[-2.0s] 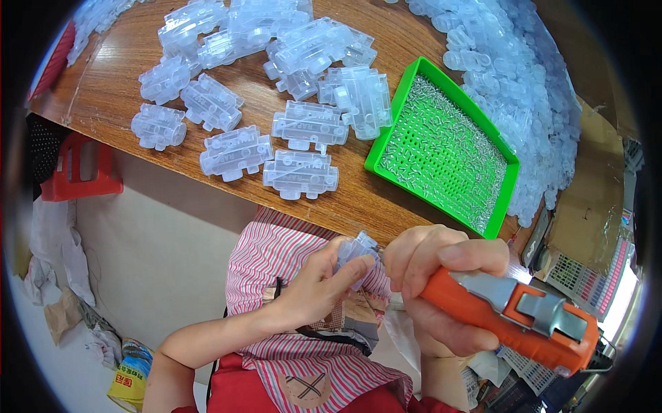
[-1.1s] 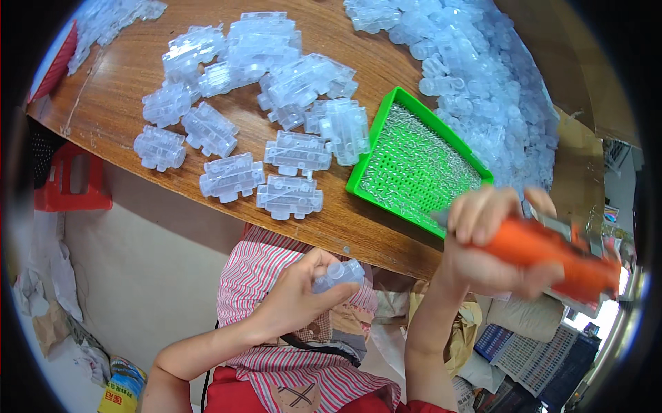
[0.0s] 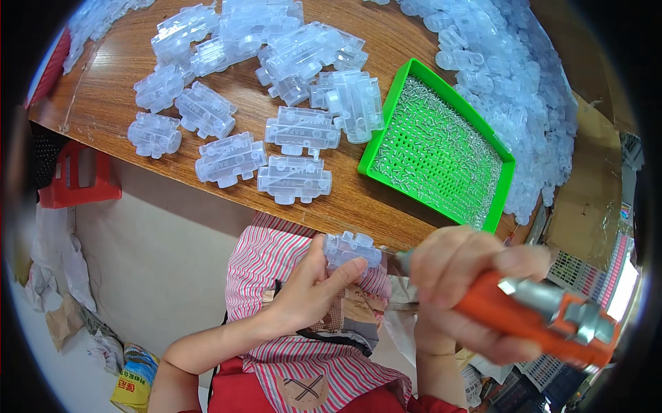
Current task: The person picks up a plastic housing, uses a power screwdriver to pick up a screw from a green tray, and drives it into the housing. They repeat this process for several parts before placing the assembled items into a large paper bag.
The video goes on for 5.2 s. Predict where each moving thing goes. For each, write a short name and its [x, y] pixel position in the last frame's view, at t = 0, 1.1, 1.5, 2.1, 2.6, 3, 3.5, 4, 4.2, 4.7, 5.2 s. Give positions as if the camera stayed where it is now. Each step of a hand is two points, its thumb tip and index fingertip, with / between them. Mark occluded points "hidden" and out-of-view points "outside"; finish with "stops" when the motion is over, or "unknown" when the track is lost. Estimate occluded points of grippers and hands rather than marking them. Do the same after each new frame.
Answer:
orange power screwdriver: [517, 308] [549, 254] [536, 189] [553, 237] [501, 305] [483, 315] [575, 217] [571, 67] stops
clear plastic housing: [352, 252] [361, 260] [363, 271] [364, 256] [364, 258] [363, 256] [385, 271] [409, 226] [407, 224] [467, 257] [482, 252]
left hand: [361, 261]/[352, 244] [368, 276]/[364, 250] [367, 285]/[365, 262] [364, 269]/[370, 256] [366, 269]/[373, 254] [366, 268]/[372, 253] [383, 289]/[384, 260] [405, 236]/[411, 187] [402, 232]/[411, 193] [459, 256]/[474, 197] [352, 236]/[361, 200]
right hand: [527, 374]/[526, 253] [571, 310]/[557, 174] [562, 197]/[511, 121] [580, 277]/[552, 160] [479, 369]/[460, 246] [449, 373]/[425, 262] [603, 250]/[564, 127] [515, 188]/[525, 188] [492, 214]/[484, 218] [484, 256]/[478, 226] [482, 242]/[492, 233]

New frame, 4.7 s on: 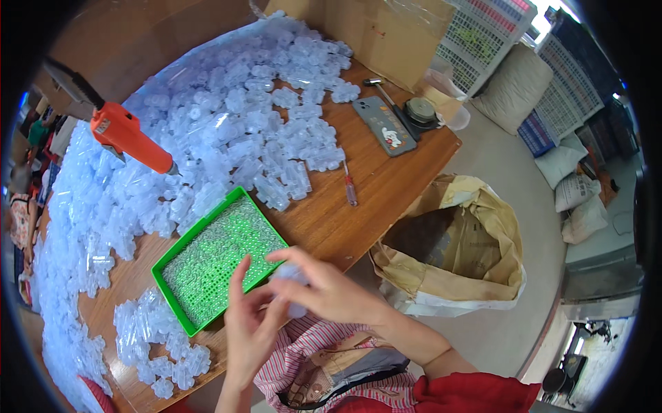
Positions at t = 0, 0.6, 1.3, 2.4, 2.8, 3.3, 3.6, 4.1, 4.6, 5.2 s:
orange power screwdriver: [129, 137] [129, 137] [129, 137] [129, 137] [129, 137] [162, 138] [143, 193] [172, 199] [142, 161] [142, 161]
clear plastic housing: [291, 287] [330, 240] hidden hidden hidden hidden hidden hidden hidden hidden
clear plastic housing: [197, 359] [197, 359] [197, 359] [197, 359] [197, 359] [214, 370] [258, 375] [241, 336] [240, 366] [258, 371]
green tray of screws: [219, 260] [219, 260] [219, 260] [219, 260] [219, 260] [219, 260] [219, 260] [219, 260] [221, 272] [217, 278]
large brown paper bag: [450, 246] [450, 246] [450, 250] [418, 283] [397, 307] stops
left hand: [282, 298]/[245, 260] [222, 364]/[205, 350] unknown
right hand: [278, 285]/[270, 264] [318, 237]/[317, 219] [402, 302]/[413, 263] [347, 346]/[349, 330] [304, 228]/[305, 155] [162, 187]/[161, 147] [141, 246]/[130, 220] [154, 264]/[147, 217] [214, 309]/[216, 304] [212, 296]/[211, 293]

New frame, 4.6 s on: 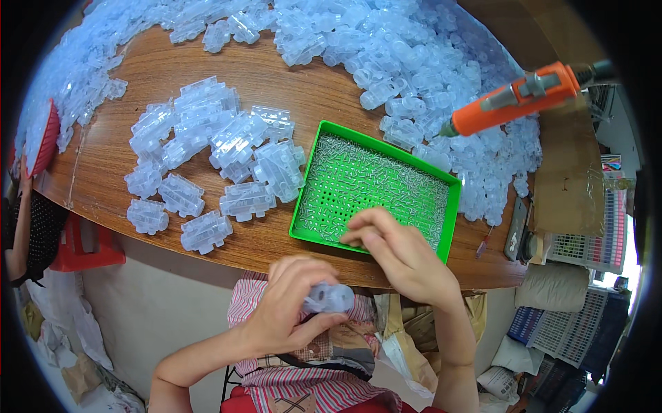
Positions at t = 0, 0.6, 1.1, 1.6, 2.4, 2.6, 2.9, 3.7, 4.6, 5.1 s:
orange power screwdriver: [512, 100] [512, 100] [497, 100] [456, 243] [439, 247] [432, 318] [400, 325] [453, 284] [449, 255] [390, 328]
clear plastic housing: [329, 298] [306, 304] [319, 297] [318, 295] [318, 294] [321, 293] [320, 293] [319, 296] [321, 290] [320, 289]
left hand: [340, 319]/[332, 284] [317, 311]/[317, 293] [320, 299]/[329, 288] [323, 300]/[326, 294] [324, 300]/[325, 292] [326, 301]/[326, 294] [326, 301]/[324, 294] [327, 300]/[329, 289] [331, 295]/[324, 284] [332, 294]/[323, 284]
right hand: [372, 228]/[363, 221] [375, 214]/[368, 207] [500, 97]/[492, 63] [464, 252]/[418, 179] [456, 267]/[400, 194] [463, 374]/[419, 278] [403, 380]/[370, 288] [478, 318]/[426, 228] [484, 278]/[423, 193] [392, 380]/[351, 288]

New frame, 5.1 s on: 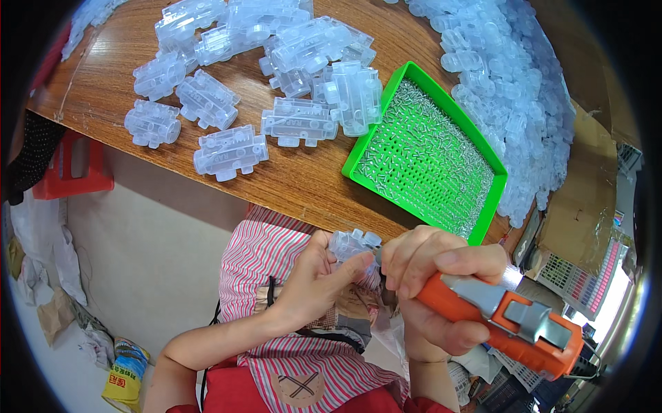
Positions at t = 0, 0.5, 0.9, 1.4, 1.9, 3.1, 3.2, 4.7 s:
orange power screwdriver: [486, 315] [487, 320] [537, 226] [527, 224] [543, 294] [597, 256] [602, 243] [576, 128]
clear plastic housing: [355, 249] [354, 249] [353, 268] [354, 261] [355, 252] [371, 270] [376, 273] hidden
left hand: [364, 257]/[353, 243] [364, 257]/[353, 243] [353, 271]/[346, 249] [354, 273]/[350, 247] [356, 261]/[351, 246] [366, 285]/[370, 254] [369, 294]/[377, 257] [356, 119]/[411, 78]
right hand: [465, 373]/[453, 262] [475, 362]/[447, 259] [554, 240]/[516, 158] [536, 227]/[501, 158] [558, 340]/[549, 241] [585, 264]/[573, 161] [588, 241]/[580, 156] [561, 185]/[589, 153]

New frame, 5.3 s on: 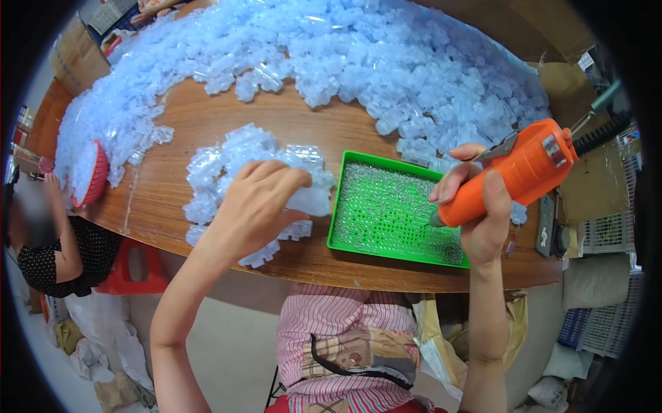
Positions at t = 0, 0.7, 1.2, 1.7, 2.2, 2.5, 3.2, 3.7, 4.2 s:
orange power screwdriver: [507, 178] [450, 213] [450, 212] [450, 220] [418, 293] [406, 303] [445, 223] [436, 228] [409, 295]
clear plastic housing: [310, 194] [352, 308] [358, 302] [363, 298] [363, 296] [364, 294] [361, 311] [364, 296] [362, 292]
left hand: [299, 215]/[305, 180] [357, 316]/[362, 300] [361, 304]/[367, 297] [365, 303]/[364, 301] [367, 302]/[365, 302] [367, 303]/[362, 300] [363, 320]/[359, 304] [363, 302]/[355, 293] [366, 301]/[357, 291]
right hand: [493, 171]/[455, 152] [463, 218]/[403, 183] [467, 214]/[404, 183] [473, 233]/[409, 184] [442, 343]/[389, 271] [402, 351]/[376, 284] [474, 239]/[401, 187] [461, 244]/[394, 195] [432, 348]/[382, 274]

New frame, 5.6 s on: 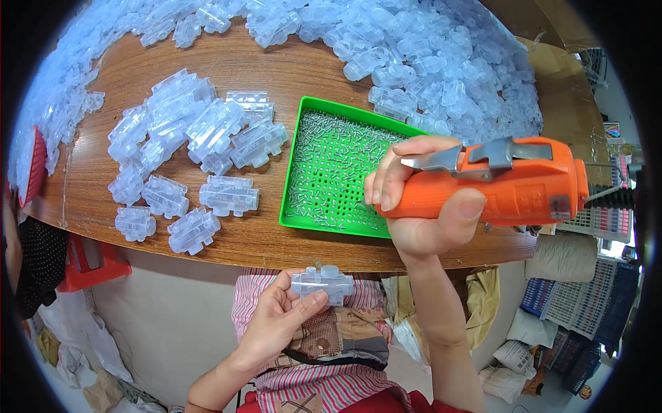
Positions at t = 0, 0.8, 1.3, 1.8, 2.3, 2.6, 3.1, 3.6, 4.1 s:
orange power screwdriver: [481, 188] [476, 188] [441, 330] [404, 337] [472, 287] [487, 189] [467, 197] [432, 331] [397, 342]
clear plastic housing: [322, 284] [331, 283] [337, 279] [336, 276] [346, 278] [322, 300] [314, 295] [322, 282] [325, 282]
left hand: [321, 296]/[317, 274] [331, 296]/[318, 277] [337, 290]/[323, 275] [341, 288]/[320, 276] [342, 288]/[325, 277] [321, 313]/[311, 285] [322, 310]/[319, 286] [331, 289]/[325, 278] [334, 289]/[328, 279]
right hand: [494, 202]/[394, 142] [499, 193]/[413, 145] [472, 407]/[402, 292] [397, 396]/[349, 297] [511, 338]/[427, 230] [522, 196]/[429, 139] [502, 209]/[414, 153] [458, 404]/[383, 291] [391, 404]/[343, 299]

